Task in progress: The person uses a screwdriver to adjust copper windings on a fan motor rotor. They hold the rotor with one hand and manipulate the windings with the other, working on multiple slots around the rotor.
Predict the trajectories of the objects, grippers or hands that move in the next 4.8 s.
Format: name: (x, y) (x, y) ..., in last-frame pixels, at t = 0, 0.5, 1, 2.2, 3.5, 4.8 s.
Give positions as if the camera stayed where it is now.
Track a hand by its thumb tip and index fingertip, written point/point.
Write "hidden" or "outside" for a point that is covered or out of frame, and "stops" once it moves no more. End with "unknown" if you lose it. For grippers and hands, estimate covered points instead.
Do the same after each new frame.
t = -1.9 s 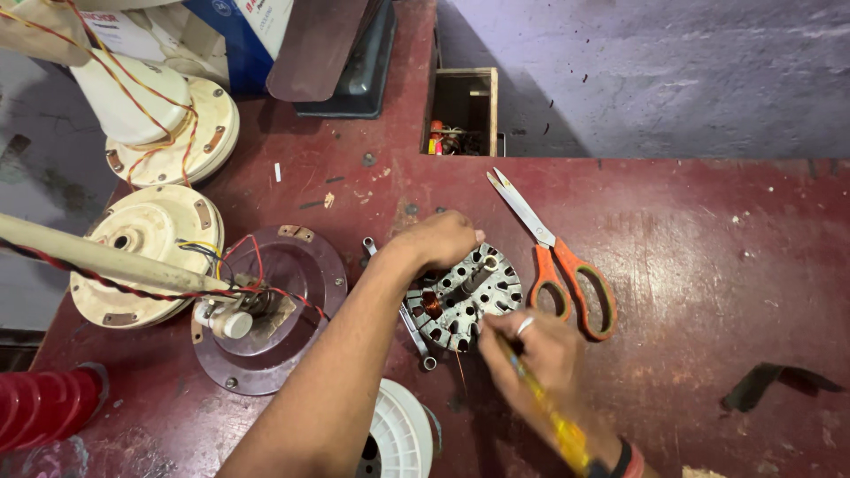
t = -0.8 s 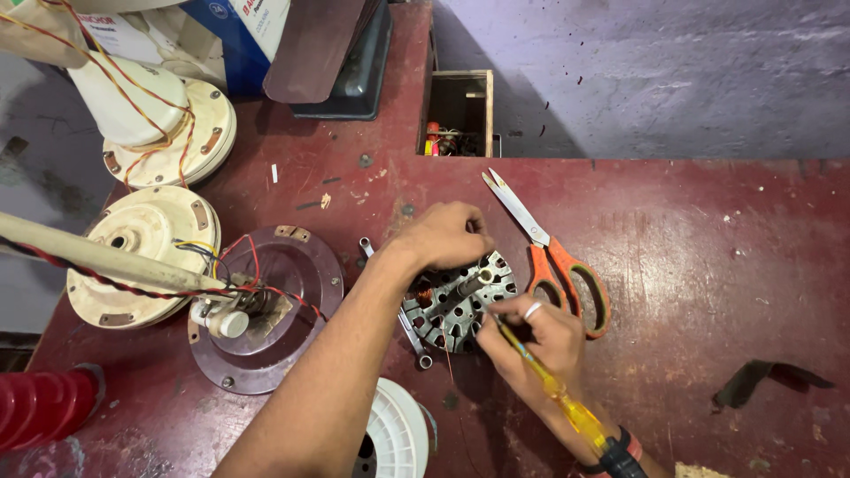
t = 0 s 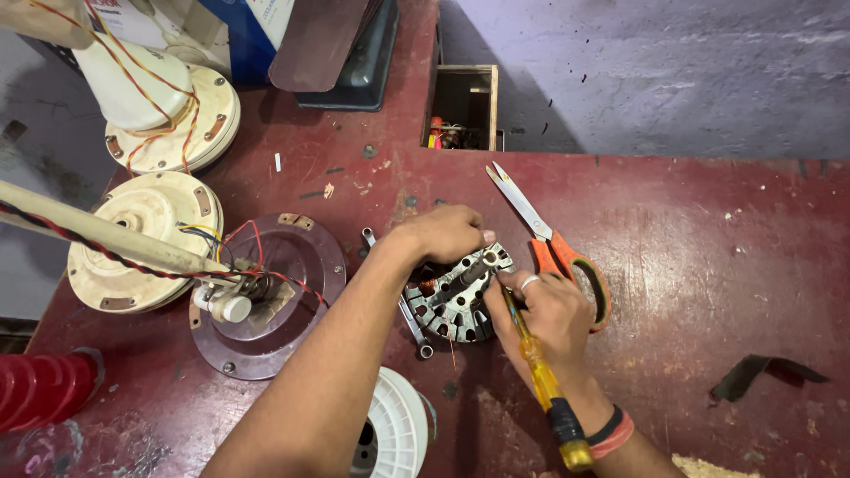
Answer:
yellow-handled screwdriver: (537, 361) (566, 361) (618, 337) (624, 258) (621, 189) (627, 198)
slotted metal fan rotor with copper windings: (458, 292) (457, 297) (466, 290) (468, 272) (465, 287) (468, 287)
left hand: (493, 237)/(478, 237) (501, 251)/(486, 238) (491, 236)/(489, 232) (455, 212)/(446, 190) (484, 262)/(489, 231) (486, 264)/(477, 233)
right hand: (488, 288)/(500, 286) (510, 288)/(514, 285) (533, 271)/(537, 252) (538, 240)/(533, 244) (534, 240)/(552, 218) (537, 245)/(554, 225)

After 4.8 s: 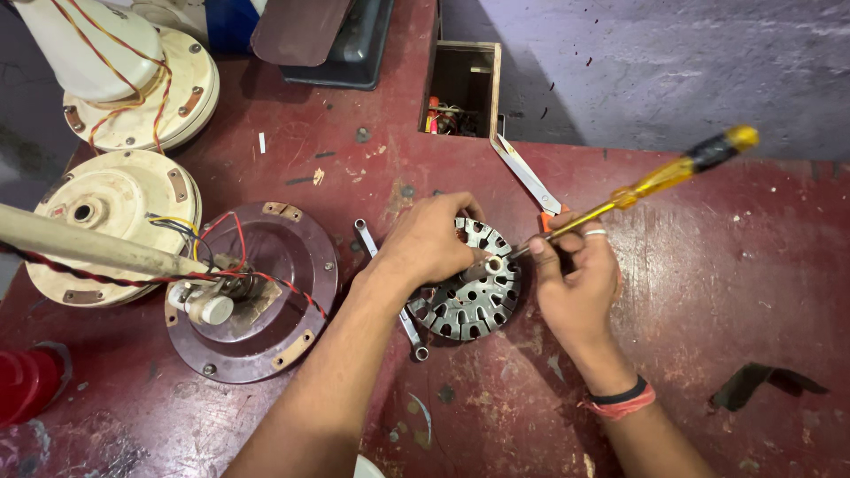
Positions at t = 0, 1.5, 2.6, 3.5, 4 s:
yellow-handled screwdriver: (632, 195) (618, 196) (602, 178) (595, 173) (621, 241)
left hand: (483, 259)/(474, 225) (480, 259)/(484, 225) (483, 260)/(484, 223) (482, 259)/(484, 225) (485, 260)/(491, 226)
right hand: (536, 240)/(554, 220) (533, 241)/(543, 228) (526, 242)/(530, 228) (533, 244)/(528, 236) (527, 257)/(523, 253)

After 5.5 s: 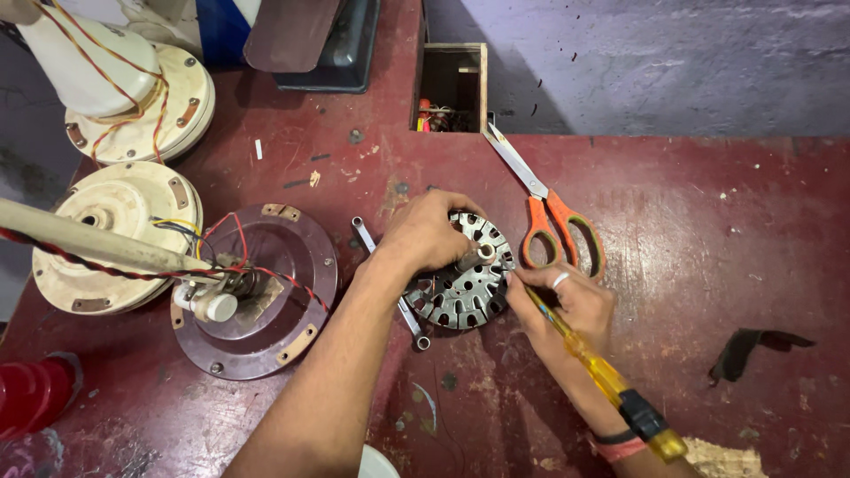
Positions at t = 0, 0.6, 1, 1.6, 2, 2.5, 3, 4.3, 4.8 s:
yellow-handled screwdriver: (591, 362) (590, 367) (581, 363) (594, 364) (629, 321) (614, 174) (602, 165) (608, 341) (600, 324)
left hand: (471, 250)/(480, 218) (471, 250)/(480, 218) (467, 249)/(478, 220) (493, 261)/(458, 228) (485, 240)/(487, 225) (481, 259)/(485, 230) (480, 260)/(485, 231) (476, 254)/(480, 231) (472, 253)/(480, 230)
right hand: (510, 279)/(518, 275) (511, 277)/(519, 273) (510, 280)/(519, 277) (508, 284)/(518, 283) (529, 261)/(534, 242) (525, 231)/(525, 236) (511, 225)/(515, 224) (513, 262)/(520, 252) (512, 255)/(519, 253)

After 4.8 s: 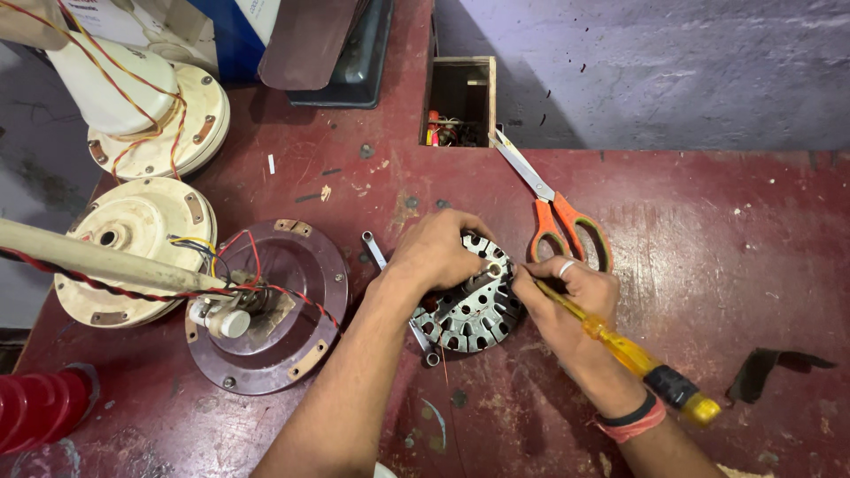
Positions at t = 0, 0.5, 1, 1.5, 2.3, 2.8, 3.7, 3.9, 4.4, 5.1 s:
yellow-handled screwdriver: (611, 340) (603, 352) (621, 354) (611, 358) (608, 356) (605, 352) (608, 358) (605, 355) (605, 348) (599, 364)

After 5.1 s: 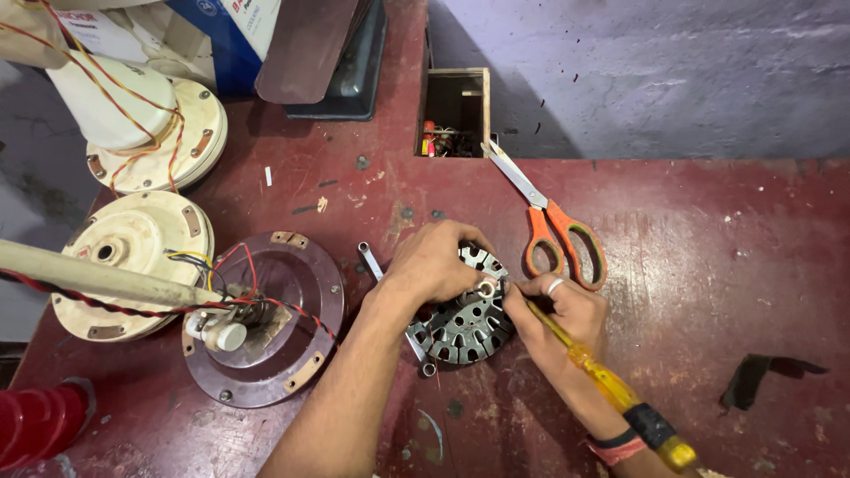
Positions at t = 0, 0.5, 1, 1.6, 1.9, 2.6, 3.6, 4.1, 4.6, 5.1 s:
yellow-handled screwdriver: (595, 372) (593, 366) (621, 340) (628, 234) (621, 213) (629, 223) (620, 231) (624, 227) (605, 231) (632, 247)
left hand: (486, 284)/(487, 255) (486, 285)/(488, 255) (479, 272)/(493, 251) (487, 276)/(491, 251) (486, 277)/(489, 253) (484, 277)/(487, 250) (481, 281)/(484, 254) (483, 279)/(487, 255) (482, 278)/(485, 252) (448, 189)/(454, 163)
right hand: (511, 285)/(520, 286) (503, 291)/(510, 293) (523, 276)/(525, 259) (521, 261)/(525, 262) (519, 255)/(527, 266) (522, 255)/(528, 262) (515, 254)/(524, 258) (515, 255)/(521, 264) (504, 260)/(508, 266) (531, 245)/(533, 249)

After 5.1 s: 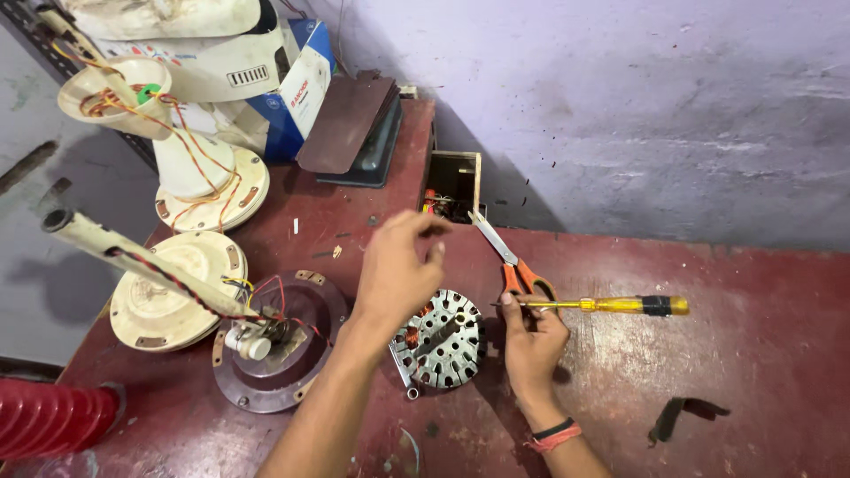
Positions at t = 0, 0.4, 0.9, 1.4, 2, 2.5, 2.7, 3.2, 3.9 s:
yellow-handled screwdriver: (591, 304) (588, 299) (585, 297) (583, 291) (584, 291) (601, 295) (599, 293) (596, 271) (617, 299)
slotted metal fan rotor with copper windings: (440, 340) (440, 340) (440, 340) (440, 340) (431, 348) (448, 359) (449, 356) (452, 337) (465, 340)
left hand: (439, 244)/(445, 225) outside/(584, 453) outside (367, 411)/(357, 373) (448, 307)/(447, 291) (461, 324)/(461, 301) (454, 312)/(468, 302) (455, 299)/(475, 286) (455, 293)/(478, 286)
right hand: (508, 297)/(510, 300) (505, 294)/(507, 295) (504, 294)/(506, 298) (503, 294)/(506, 296) (495, 309)/(500, 316) (507, 315)/(513, 317) (505, 314)/(517, 303) (500, 299)/(511, 297) (525, 299)/(525, 300)

